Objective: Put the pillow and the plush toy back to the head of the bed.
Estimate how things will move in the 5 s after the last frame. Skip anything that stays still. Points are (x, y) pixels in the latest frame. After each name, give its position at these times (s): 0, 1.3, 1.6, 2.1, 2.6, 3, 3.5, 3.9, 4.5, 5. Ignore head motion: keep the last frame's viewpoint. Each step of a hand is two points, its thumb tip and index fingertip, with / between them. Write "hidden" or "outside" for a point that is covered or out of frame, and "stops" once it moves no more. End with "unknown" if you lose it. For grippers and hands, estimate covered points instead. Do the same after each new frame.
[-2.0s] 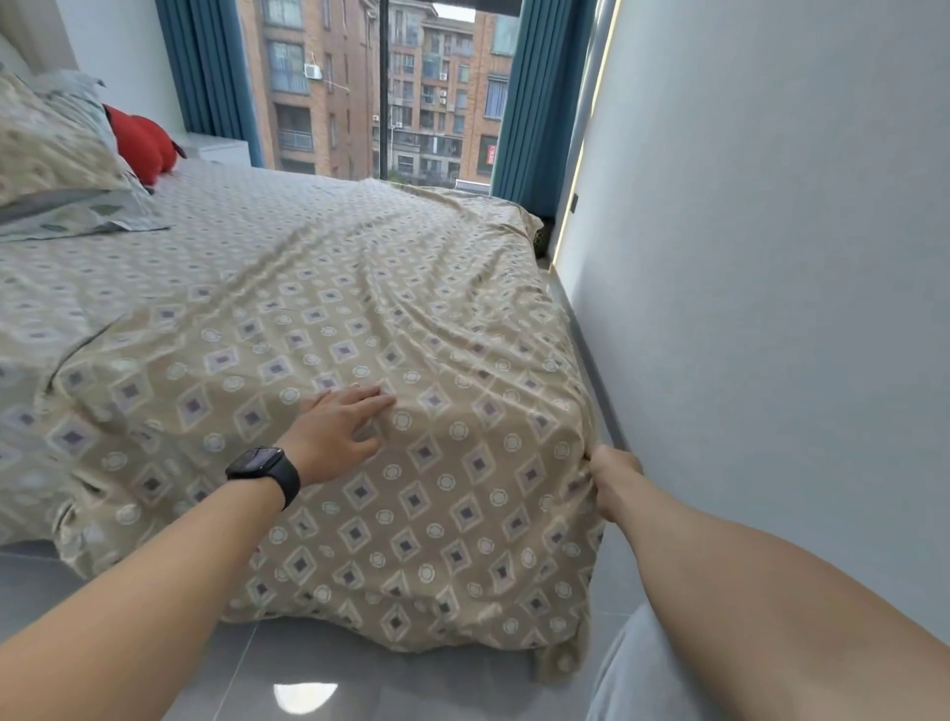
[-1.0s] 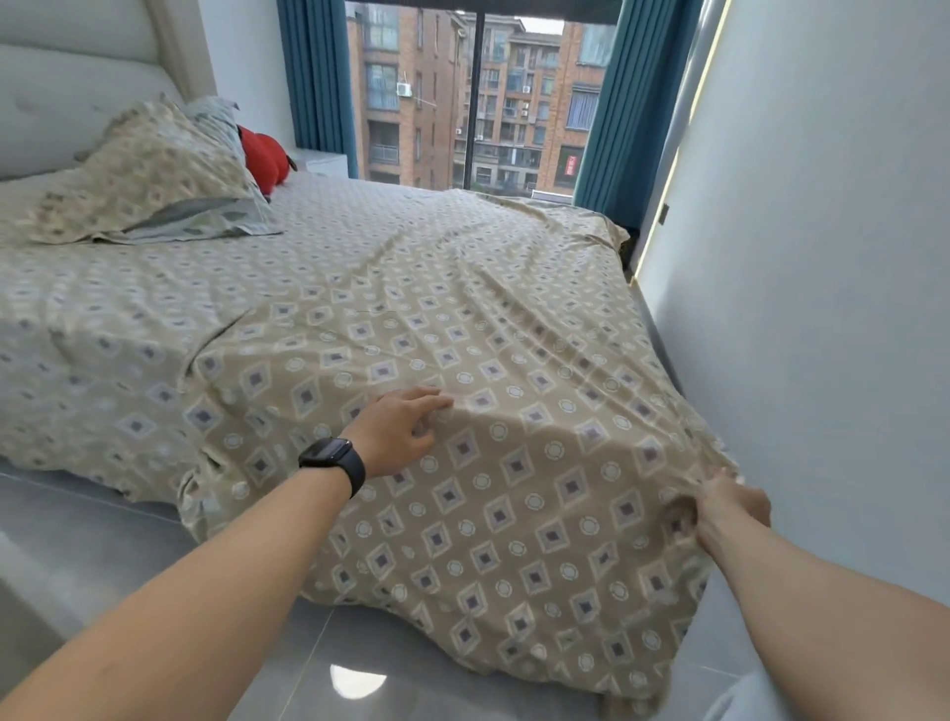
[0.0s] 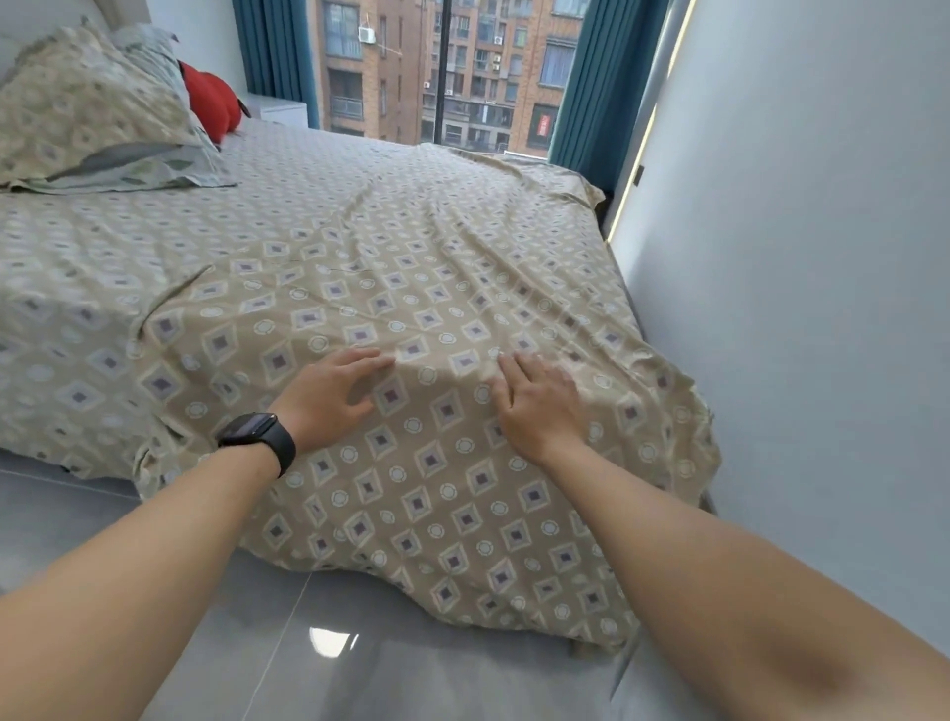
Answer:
beige patterned blanket: (438, 327) (445, 324) (456, 324) (437, 325) (411, 322) (412, 313) (436, 291) (455, 247) (495, 221) (469, 229)
left hand: (364, 402)/(389, 358) (261, 349)/(269, 346) (277, 342)/(283, 346) (144, 395)/(125, 384) (70, 447)/(57, 451) (131, 401)/(136, 439) (120, 412)/(117, 414) (402, 289)/(394, 276) (511, 277)/(460, 240) (513, 263)/(455, 241)
right hand: (499, 376)/(505, 351) (395, 361)/(396, 366) (408, 363)/(415, 368) (327, 359)/(336, 349) (291, 377)/(287, 330) (279, 344)/(294, 340) (306, 316)/(313, 322) (418, 277)/(415, 262) (522, 255)/(521, 245) (514, 265)/(504, 251)

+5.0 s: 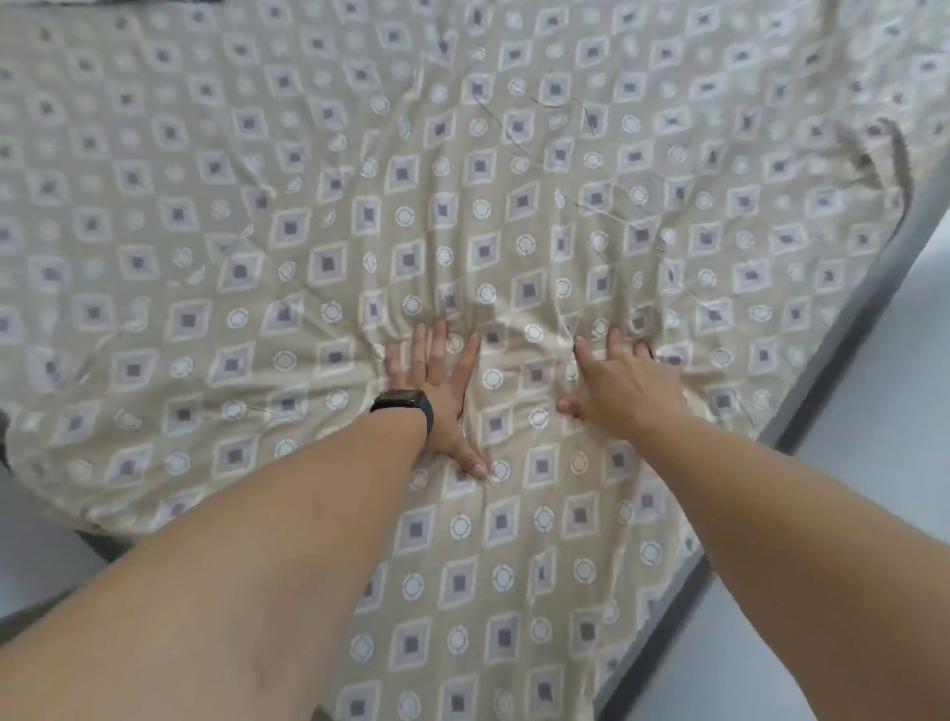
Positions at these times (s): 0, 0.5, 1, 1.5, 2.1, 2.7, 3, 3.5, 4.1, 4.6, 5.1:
beige patterned blanket: (520, 297) (552, 246) (588, 204) (573, 229) (566, 249) (587, 296) (595, 292) (622, 298) (667, 242) (698, 215) (685, 221)
left hand: (497, 480)/(472, 331) (496, 465)/(464, 322) (555, 439)/(504, 386) (598, 474)/(555, 439) (715, 492)/(664, 464) (795, 561)/(775, 522) (735, 494)/(711, 476) (765, 421)/(754, 403) (874, 254)/(816, 254) (893, 278)/(863, 269) (904, 219)/(881, 231)
right hand: (556, 399)/(579, 332) (604, 362)/(582, 340) (651, 362)/(584, 338) (631, 389)/(596, 380) (686, 442)/(639, 418) (766, 455)/(748, 464) (746, 426)/(711, 423) (805, 337)/(750, 348) (869, 174)/(831, 190) (883, 169)/(861, 197) (905, 184)/(878, 182)

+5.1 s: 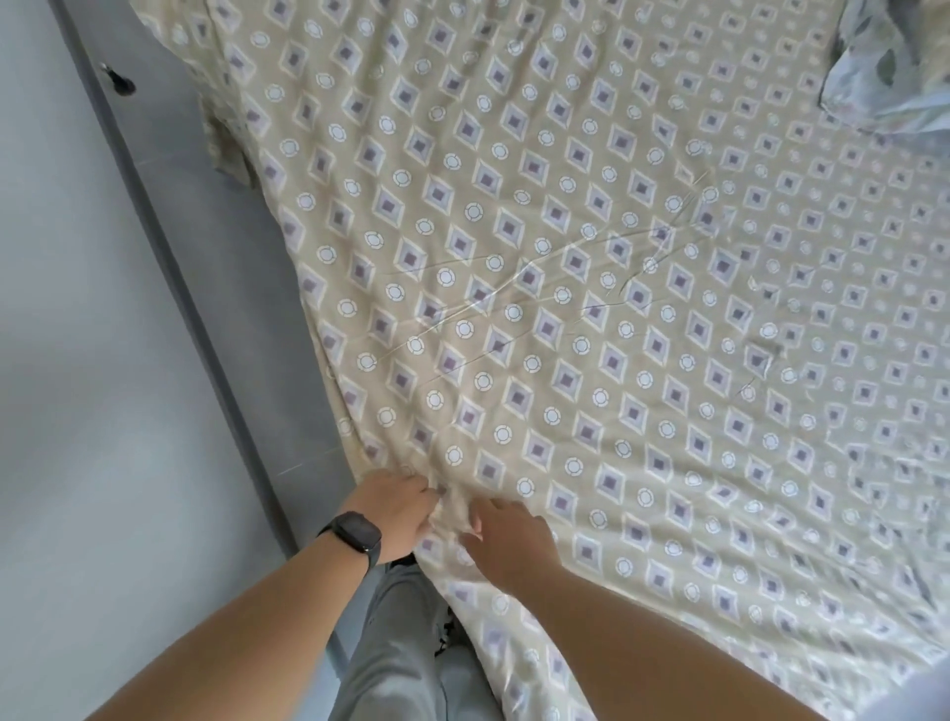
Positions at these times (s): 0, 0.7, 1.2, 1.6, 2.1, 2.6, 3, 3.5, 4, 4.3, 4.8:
beige patterned blanket: (520, 297) (554, 351) (543, 376) (567, 408) (636, 471) (638, 515) (653, 551) (653, 568) (663, 583) (668, 583) (670, 579)
left hand: (429, 509)/(427, 501) (508, 646)/(510, 643) (521, 672)/(545, 652) (510, 667)/(526, 661) outside outside outside outside outside outside outside
right hand: (461, 528)/(474, 521) (627, 687)/(621, 634) (593, 695)/(601, 656) (619, 681)/(593, 664) outside outside outside outside outside outside outside

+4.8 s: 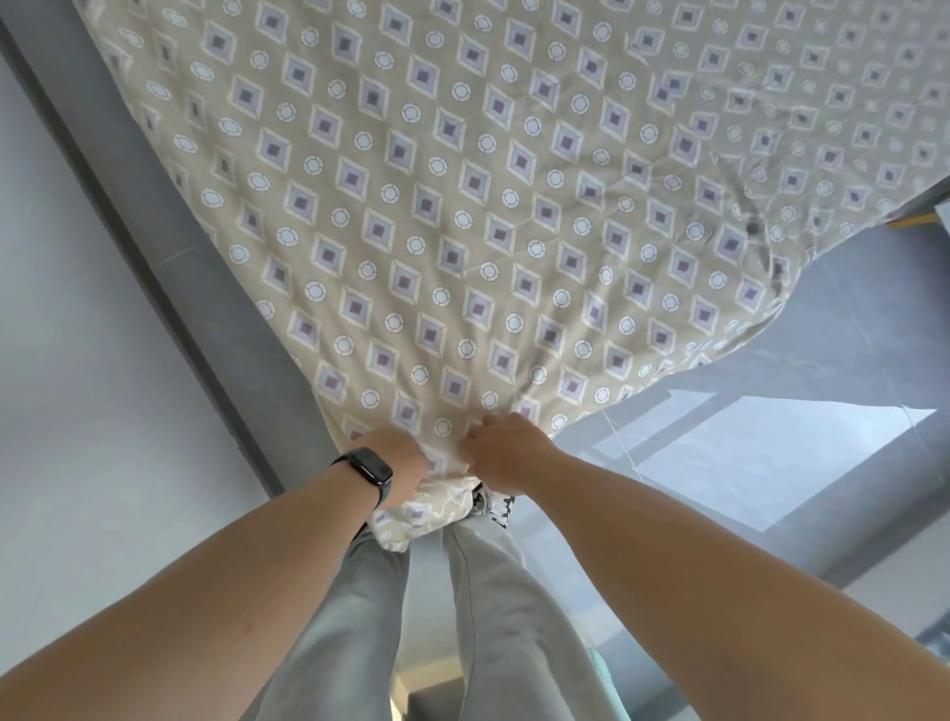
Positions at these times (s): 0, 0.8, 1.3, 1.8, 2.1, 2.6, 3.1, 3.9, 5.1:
beige patterned blanket: (430, 171) (418, 213) (450, 182) (458, 191) (476, 197) (470, 194) (434, 187) (477, 201) (341, 7)
left hand: (410, 480)/(402, 474) (623, 345)/(626, 308) (705, 303)/(722, 253) (696, 324)/(713, 254) (701, 327)/(712, 261) (687, 327)/(711, 267) (522, 415)/(561, 341) (390, 451)/(407, 445) unknown
right hand: (477, 461)/(469, 446) (746, 264)/(733, 246) (811, 242)/(807, 253) (824, 248)/(810, 258) (802, 285)/(796, 295) (832, 288)/(829, 277) (632, 325)/(621, 307) (517, 407)/(491, 403) unknown

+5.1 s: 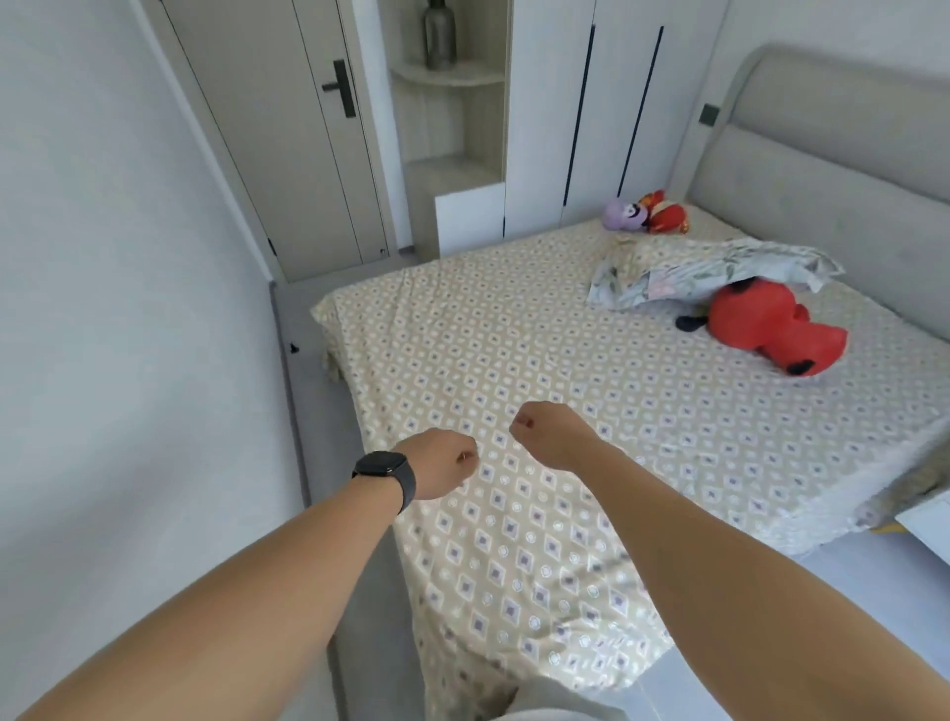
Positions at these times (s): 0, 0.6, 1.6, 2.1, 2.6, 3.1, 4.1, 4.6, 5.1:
beige patterned blanket: (475, 431) (475, 431) (475, 431) (475, 431) (475, 431) (475, 431) (475, 431) (475, 431) (509, 511)
left hand: (470, 457)/(458, 476) (425, 373)/(420, 384) (406, 339)/(399, 344) (443, 339)/(435, 344) (512, 420)/(506, 432) (562, 494)/(563, 510) (701, 551)/(712, 564) (691, 595)/(683, 587) (638, 598)/(647, 593)
right hand: (519, 425)/(521, 437) (465, 343)/(463, 357) (451, 306)/(446, 315) (491, 327)/(487, 337) (586, 437)/(577, 448) (670, 515)/(659, 524) (791, 510)/(780, 523) (742, 560)/(731, 556) (729, 567)/(715, 562)

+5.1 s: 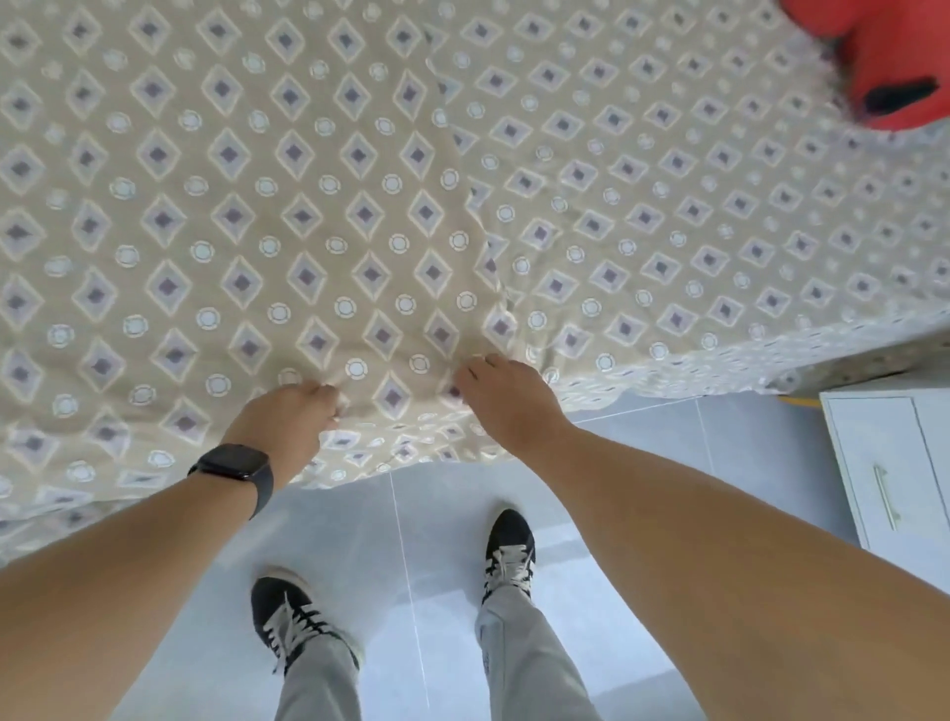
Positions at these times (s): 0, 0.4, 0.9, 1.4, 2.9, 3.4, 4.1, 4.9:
beige patterned blanket: (245, 223) (230, 157) (328, 154) (396, 184) outside stops
left hand: (308, 417)/(325, 415) (309, 423)/(322, 431) (570, 374)/(565, 352) (561, 367)/(561, 347) outside unknown
right hand: (502, 415)/(483, 400) (486, 398)/(466, 395) (632, 385)/(615, 360) (644, 404)/(629, 383) outside unknown

